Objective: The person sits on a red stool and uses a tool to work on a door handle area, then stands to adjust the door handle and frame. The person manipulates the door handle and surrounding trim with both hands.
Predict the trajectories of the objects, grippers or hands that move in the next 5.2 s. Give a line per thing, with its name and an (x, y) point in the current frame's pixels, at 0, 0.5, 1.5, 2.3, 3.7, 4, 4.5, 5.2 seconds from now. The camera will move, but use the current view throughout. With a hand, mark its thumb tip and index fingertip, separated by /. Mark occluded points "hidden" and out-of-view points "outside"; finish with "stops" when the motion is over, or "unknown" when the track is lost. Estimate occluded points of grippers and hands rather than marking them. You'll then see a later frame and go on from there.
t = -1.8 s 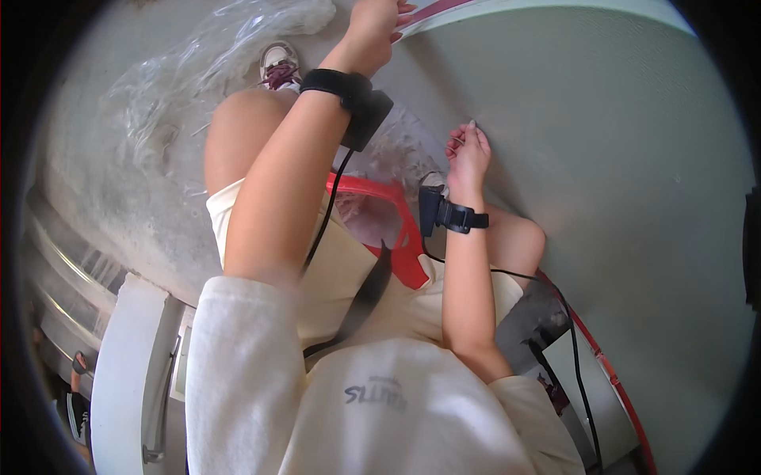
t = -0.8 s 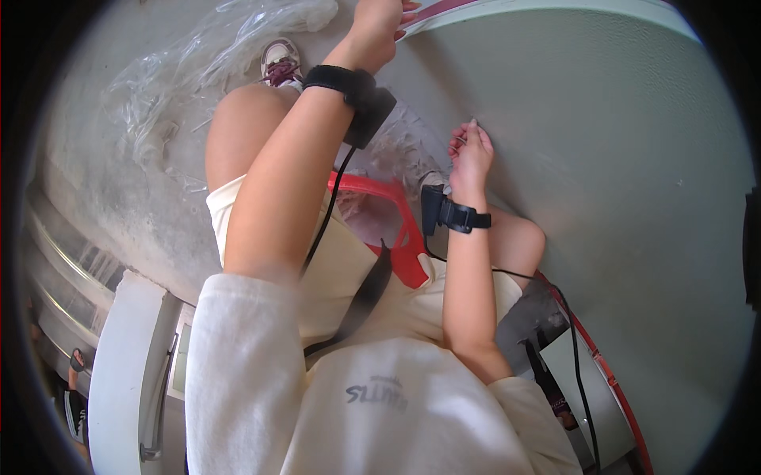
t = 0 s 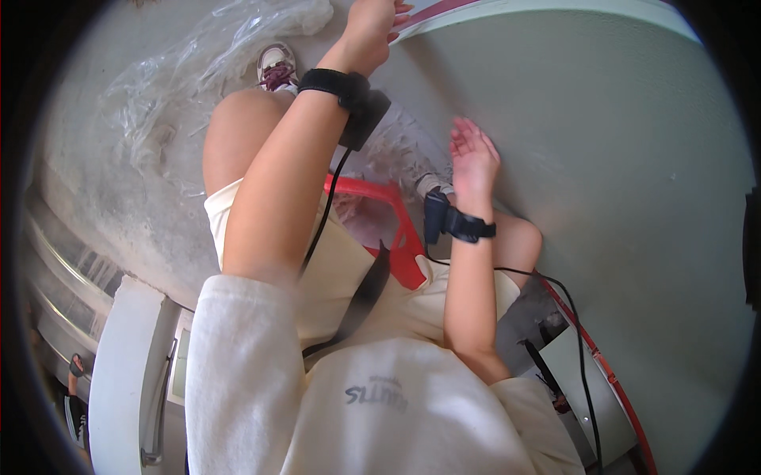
left hand: outside/(401, 1) outside (414, 86)/(451, 86) (406, 82)/(437, 91) (448, 99)/(447, 104) (451, 100)/(450, 104) (452, 101)/(449, 106) (441, 94)/(442, 100)
right hand: (476, 126)/(466, 122) (505, 151)/(508, 129) (506, 265)/(524, 246) (485, 257)/(504, 243) (513, 225)/(511, 223) stops

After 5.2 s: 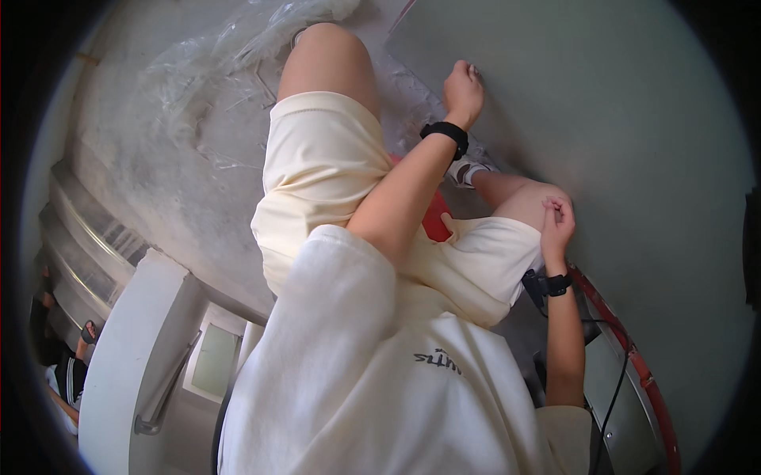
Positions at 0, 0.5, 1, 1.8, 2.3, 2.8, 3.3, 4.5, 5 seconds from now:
left hand: (471, 69)/(473, 76) (479, 71)/(479, 77) (474, 68)/(475, 73) (470, 65)/(468, 70) (480, 73)/(477, 77) (483, 79)/(481, 80) (473, 70)/(474, 71) (481, 68)/(481, 72) (483, 69)/(482, 73)

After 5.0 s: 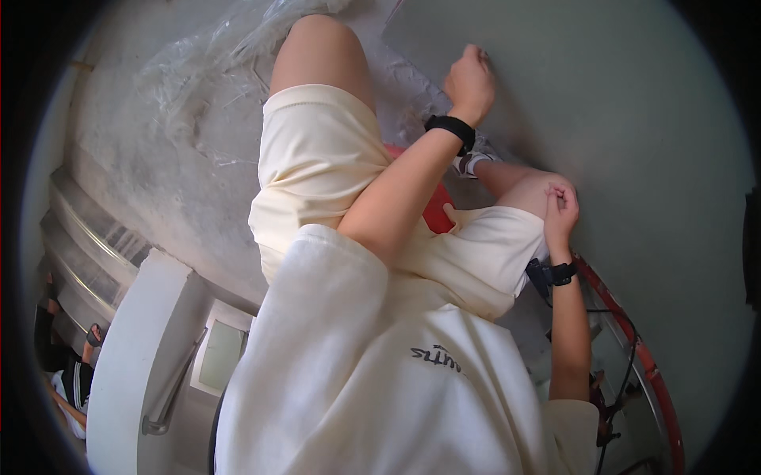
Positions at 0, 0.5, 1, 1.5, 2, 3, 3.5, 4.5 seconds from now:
left hand: (481, 53)/(480, 58) (482, 53)/(480, 58) (450, 59)/(460, 66) (475, 71)/(480, 73) (378, 13)/(435, 20) (471, 53)/(466, 54) (461, 54)/(465, 54) (472, 51)/(477, 57)

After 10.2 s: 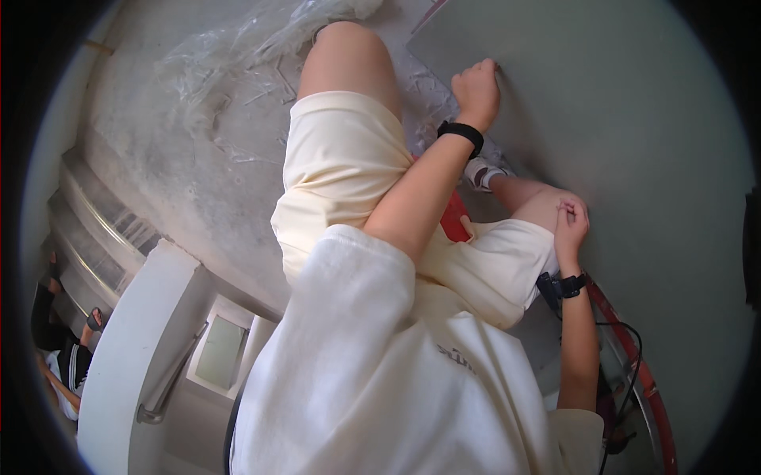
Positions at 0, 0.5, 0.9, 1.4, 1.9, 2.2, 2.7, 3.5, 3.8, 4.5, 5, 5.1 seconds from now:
left hand: (490, 76)/(494, 72) (486, 69)/(490, 65) (490, 73)/(494, 72) (488, 69)/(492, 68) (491, 73)/(496, 70) (492, 69)/(495, 68) (493, 71)/(498, 70) (495, 70)/(499, 68) (501, 71)/(504, 70) (503, 70)/(504, 69) (499, 63)/(499, 63) (504, 68)/(504, 68)

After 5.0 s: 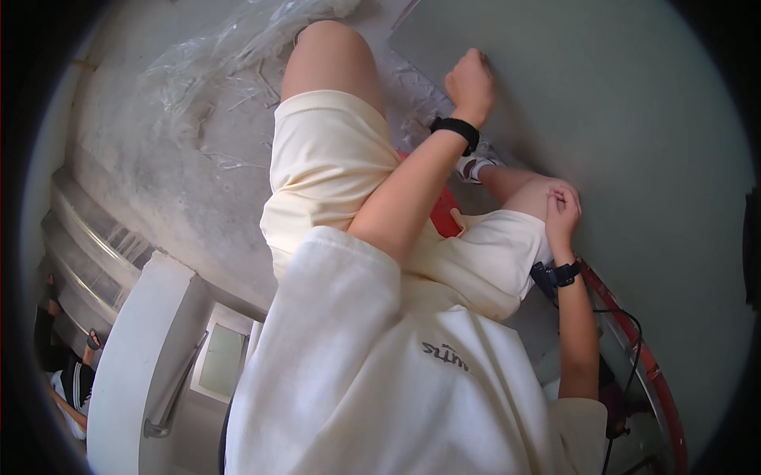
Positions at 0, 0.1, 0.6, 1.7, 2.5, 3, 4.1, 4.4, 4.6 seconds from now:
left hand: (480, 62)/(480, 61) (485, 66)/(485, 66) (515, 104)/(509, 98) (526, 110)/(489, 69) (497, 91)/(482, 61) (507, 94)/(489, 67) (502, 94)/(496, 77) (480, 65)/(477, 68) (483, 68)/(479, 71)

